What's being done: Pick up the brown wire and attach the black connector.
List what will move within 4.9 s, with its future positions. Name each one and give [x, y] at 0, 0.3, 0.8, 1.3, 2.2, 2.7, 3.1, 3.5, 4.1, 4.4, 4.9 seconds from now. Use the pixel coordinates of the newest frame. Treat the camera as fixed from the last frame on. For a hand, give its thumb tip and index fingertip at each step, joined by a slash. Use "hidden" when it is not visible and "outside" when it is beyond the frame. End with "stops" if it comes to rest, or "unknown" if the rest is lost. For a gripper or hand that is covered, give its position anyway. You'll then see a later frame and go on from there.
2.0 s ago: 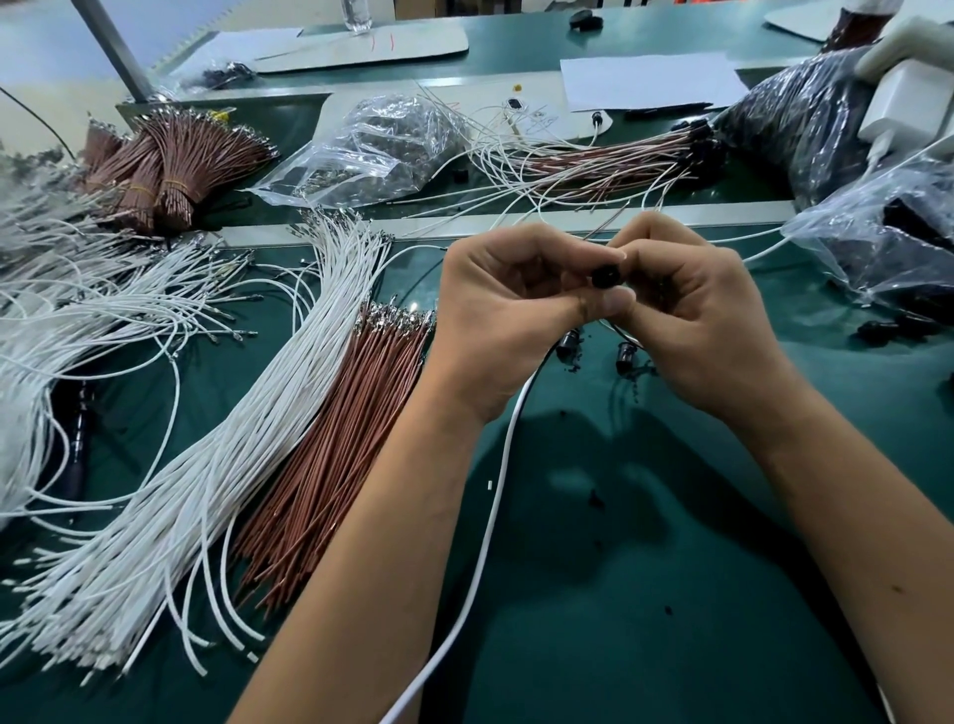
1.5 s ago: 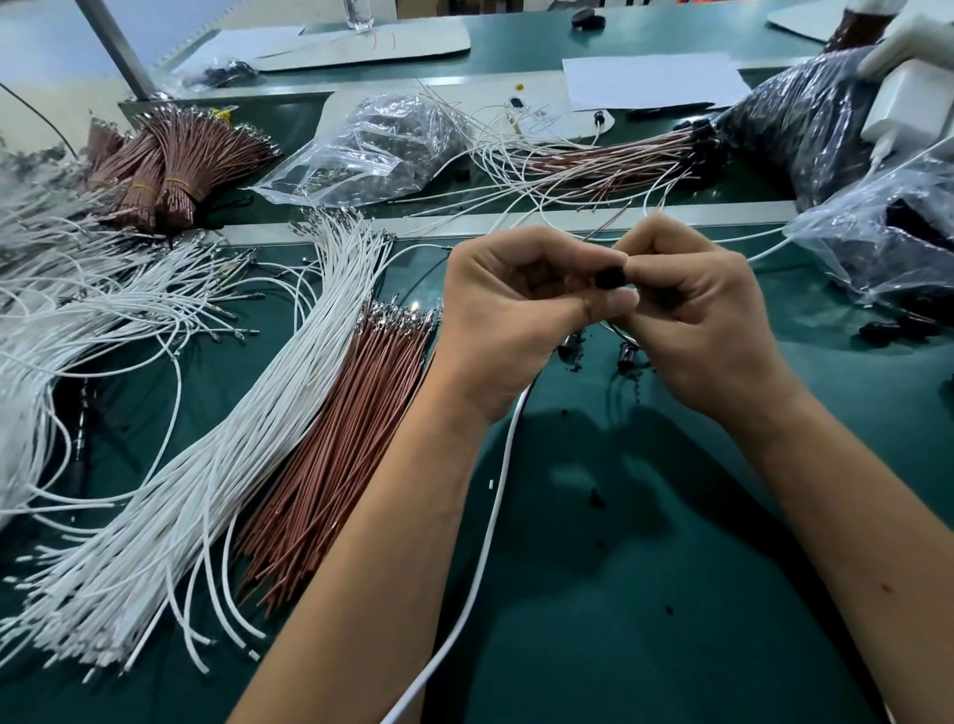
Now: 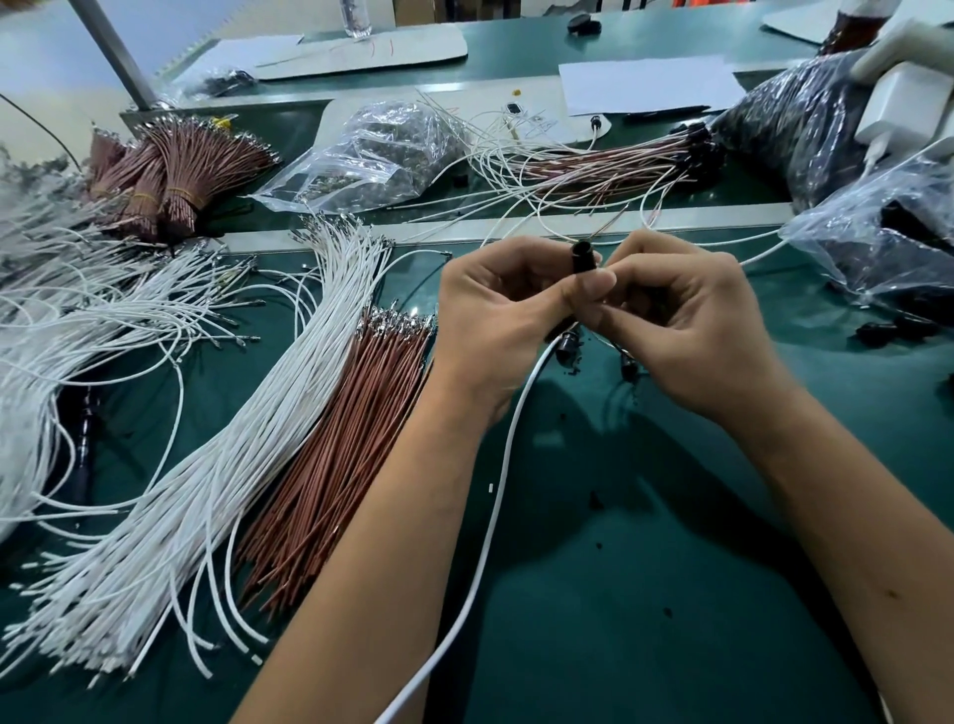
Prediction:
black connector with brown and white wires: [583, 258] [563, 248] [538, 278] [486, 228] [590, 300] [588, 311] [585, 305] [591, 297] [583, 307] [594, 303] [598, 293]
left hand: [603, 293]/[590, 273] [583, 276]/[574, 268] [567, 303]/[532, 290] [483, 238]/[501, 256] [572, 316]/[582, 306] [573, 325]/[575, 314] [579, 321]/[576, 308] [584, 321]/[581, 302] [579, 329]/[575, 307] [597, 326]/[592, 306] [602, 316]/[596, 297]
right hand: [571, 307]/[585, 314] [571, 305]/[576, 309] [629, 300]/[615, 291] [599, 309]/[635, 307] [601, 282]/[612, 288] [606, 300]/[603, 304] [602, 297]/[602, 299] [610, 285]/[610, 287] [597, 302]/[601, 303] [607, 290]/[604, 292] [620, 272]/[619, 287]

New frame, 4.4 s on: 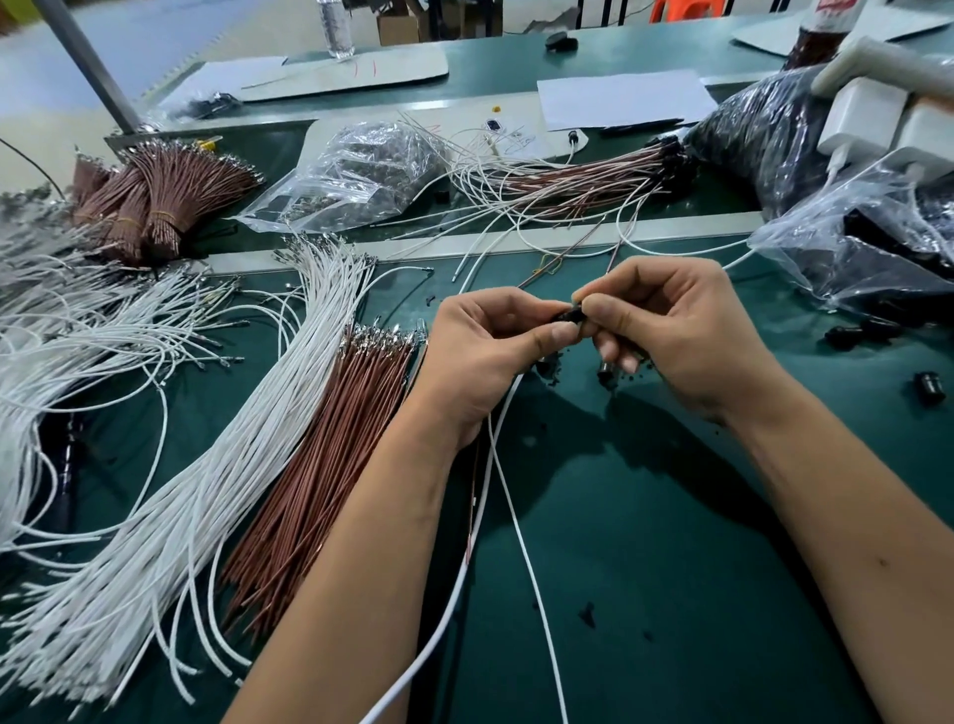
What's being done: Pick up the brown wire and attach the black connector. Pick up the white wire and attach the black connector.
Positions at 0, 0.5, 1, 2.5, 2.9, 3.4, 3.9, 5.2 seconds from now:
black connector with brown and white wires: [569, 316] [572, 307] [569, 299] [688, 64] [667, 132] hidden hidden hidden
black connector: [607, 375] [607, 375] [607, 375] [607, 375] [607, 375] [607, 375] [586, 314] hidden
left hand: [573, 338]/[568, 319] [576, 329]/[571, 310] [583, 316]/[577, 306] [571, 103]/[569, 141] [525, 177]/[518, 180] [546, 222]/[543, 228] [575, 302]/[565, 298] [448, 265]/[474, 283]
right hand: [582, 303]/[579, 305] [592, 286]/[593, 301] [579, 287]/[572, 283] [689, 54]/[692, 48] [665, 116]/[689, 123] [594, 203]/[606, 206] [584, 333]/[580, 323] [534, 238]/[538, 238]

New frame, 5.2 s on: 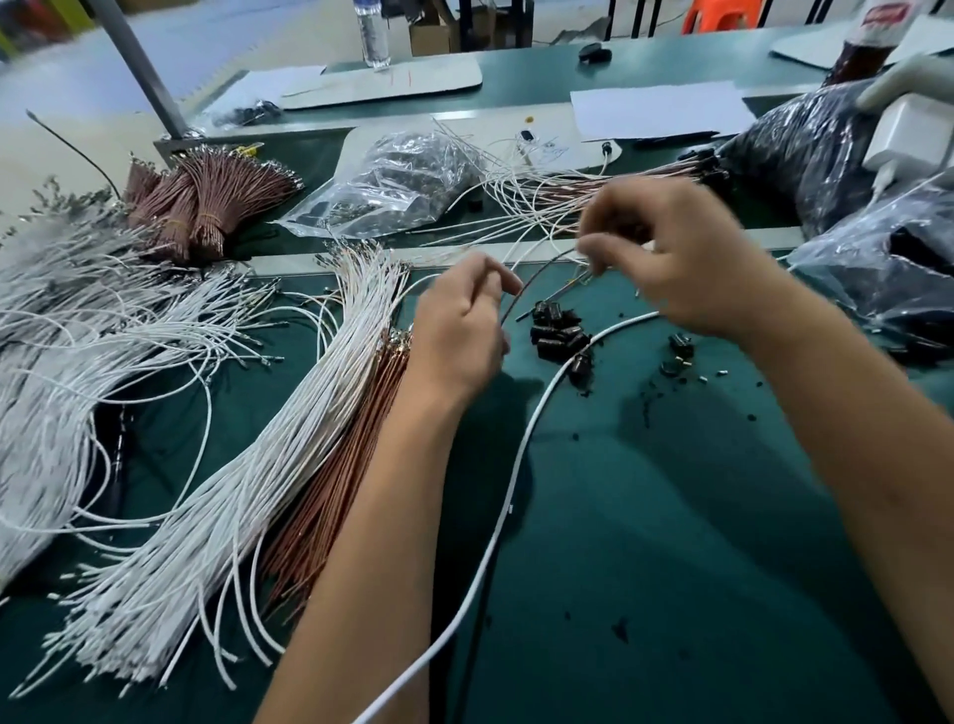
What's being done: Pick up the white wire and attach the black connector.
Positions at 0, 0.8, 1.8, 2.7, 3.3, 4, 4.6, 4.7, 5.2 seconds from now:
black connector: hidden [560, 331] [593, 301] [602, 302] [603, 301] [618, 312] [532, 271] [550, 281] [586, 281]
brown wire: [540, 272] [755, 232] [768, 259] [784, 251] [793, 255] [626, 208] [540, 288] [572, 342] [621, 424]
left hand: [487, 273]/[512, 292] [557, 311]/[588, 298] [588, 317]/[604, 294] [590, 307]/[598, 300] [590, 307]/[596, 302] [629, 328]/[611, 314] [529, 270]/[521, 259] [547, 281]/[541, 271] [588, 302]/[582, 284]
right hand: [574, 249]/[578, 250] [671, 257]/[657, 269] [665, 271]/[682, 266] [665, 271]/[685, 265] [654, 275]/[672, 271] [629, 290]/[616, 292] [591, 400]/[589, 388] [589, 400]/[591, 404] [591, 345]/[586, 356]

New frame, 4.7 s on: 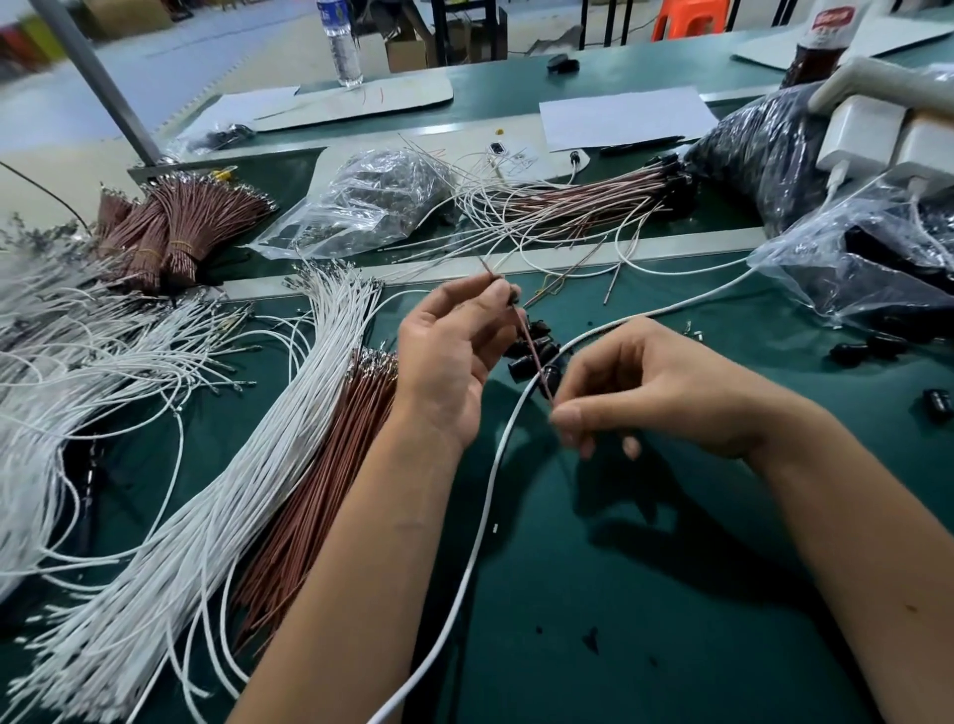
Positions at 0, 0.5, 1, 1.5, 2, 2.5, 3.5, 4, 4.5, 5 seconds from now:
black connector: [511, 296] [545, 294] [569, 303] [556, 298] stops
brown wire: [534, 355] [585, 435] [588, 440] [601, 435] [604, 434] [612, 428] [627, 415] stops
left hand: [507, 296]/[501, 286] [547, 315]/[539, 298] [571, 334]/[555, 293] [540, 316]/[550, 298] [552, 320]/[548, 296] [551, 314]/[544, 296] [535, 308]/[546, 297] [554, 326]/[548, 299] stops
right hand: [552, 412]/[554, 416] [551, 357]/[548, 369] [565, 358]/[559, 358] [560, 353]/[559, 365] [561, 351]/[556, 367] [564, 352]/[550, 368] [563, 337]/[562, 360] [563, 339]/[561, 362] [562, 346]/[564, 362] [564, 349]/[561, 364]

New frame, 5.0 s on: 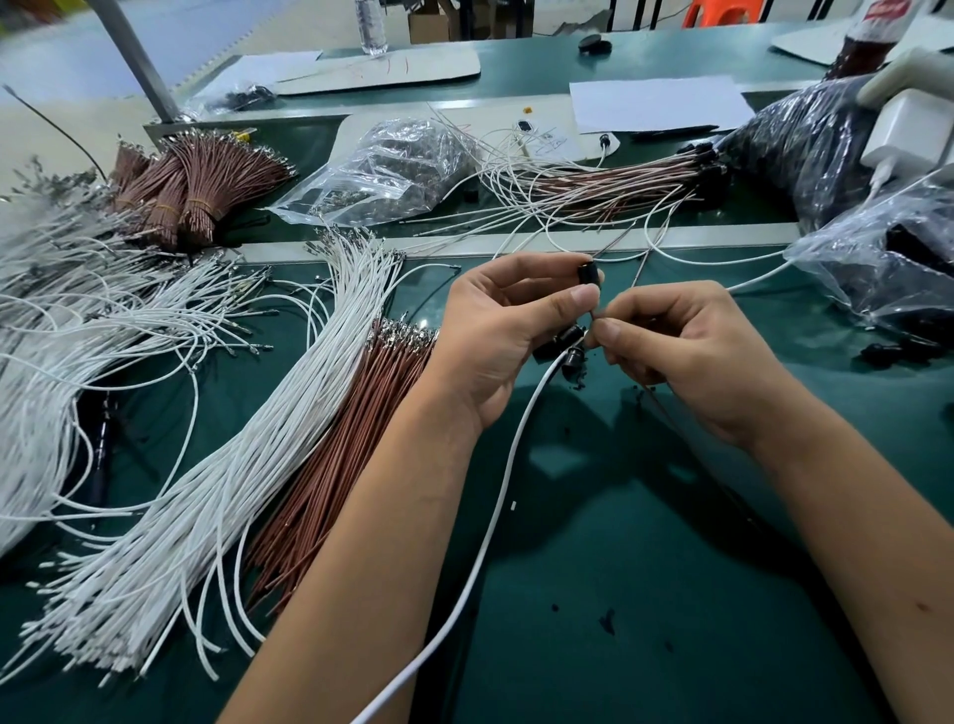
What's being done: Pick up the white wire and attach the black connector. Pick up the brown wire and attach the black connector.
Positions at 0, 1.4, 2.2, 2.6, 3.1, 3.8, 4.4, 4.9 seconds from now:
black connector: [587, 275] [588, 269] [413, 227] [392, 237] [537, 298] [588, 290] [571, 299] [568, 303]
brown wire: [657, 402] [657, 406] [503, 347] [451, 390] [486, 444] [551, 451] [519, 417] [517, 417]
white wire: hidden hidden hidden [429, 230] [667, 179] [696, 234] [738, 205] [744, 198]
left hand: [593, 305]/[587, 273] [589, 302]/[586, 267] [420, 240]/[412, 230] [397, 249]/[388, 243] [537, 315]/[535, 294] [586, 310]/[582, 295] [568, 326]/[568, 302] [565, 330]/[566, 303]
right hand: [596, 329]/[591, 345] [592, 331]/[588, 338] [454, 283]/[450, 277] [445, 220]/[437, 212] [727, 112]/[729, 100] [595, 289]/[598, 291] [666, 240]/[674, 231] [667, 238]/[672, 231]

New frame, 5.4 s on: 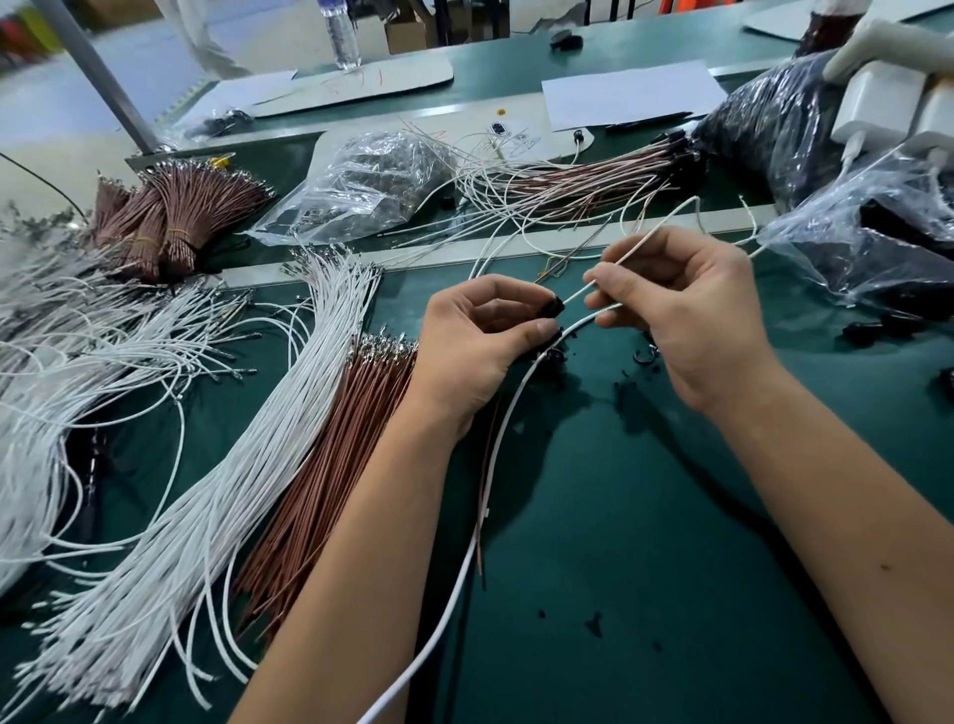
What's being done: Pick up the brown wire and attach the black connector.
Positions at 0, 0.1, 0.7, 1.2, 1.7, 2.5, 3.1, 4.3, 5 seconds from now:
black connector: [549, 309] [546, 305] [559, 307] [572, 305] [567, 305] [572, 309] [546, 300] [557, 292] [579, 350]
brown wire: [487, 443] [488, 440] [492, 445] [521, 429] [501, 440] [520, 449] [545, 448] [510, 440] [498, 483]
white wire: [681, 207] [682, 213] [680, 225] [685, 219] [681, 214] [636, 225] [541, 228] [582, 268] [609, 335]
left hand: [554, 333]/[547, 307] [554, 330]/[541, 303] [568, 334]/[557, 303] [552, 320]/[561, 305] [550, 319]/[561, 308] [557, 321]/[569, 309] [545, 300]/[544, 285] [573, 313]/[573, 291] [580, 362]/[583, 349]
right hand: [597, 267]/[607, 263] [592, 273]/[604, 268] [600, 274]/[609, 266] [602, 267]/[612, 262] [601, 266]/[609, 264] [583, 290]/[585, 302] [549, 302]/[559, 318] [565, 430]/[558, 453] [615, 209]/[620, 226]

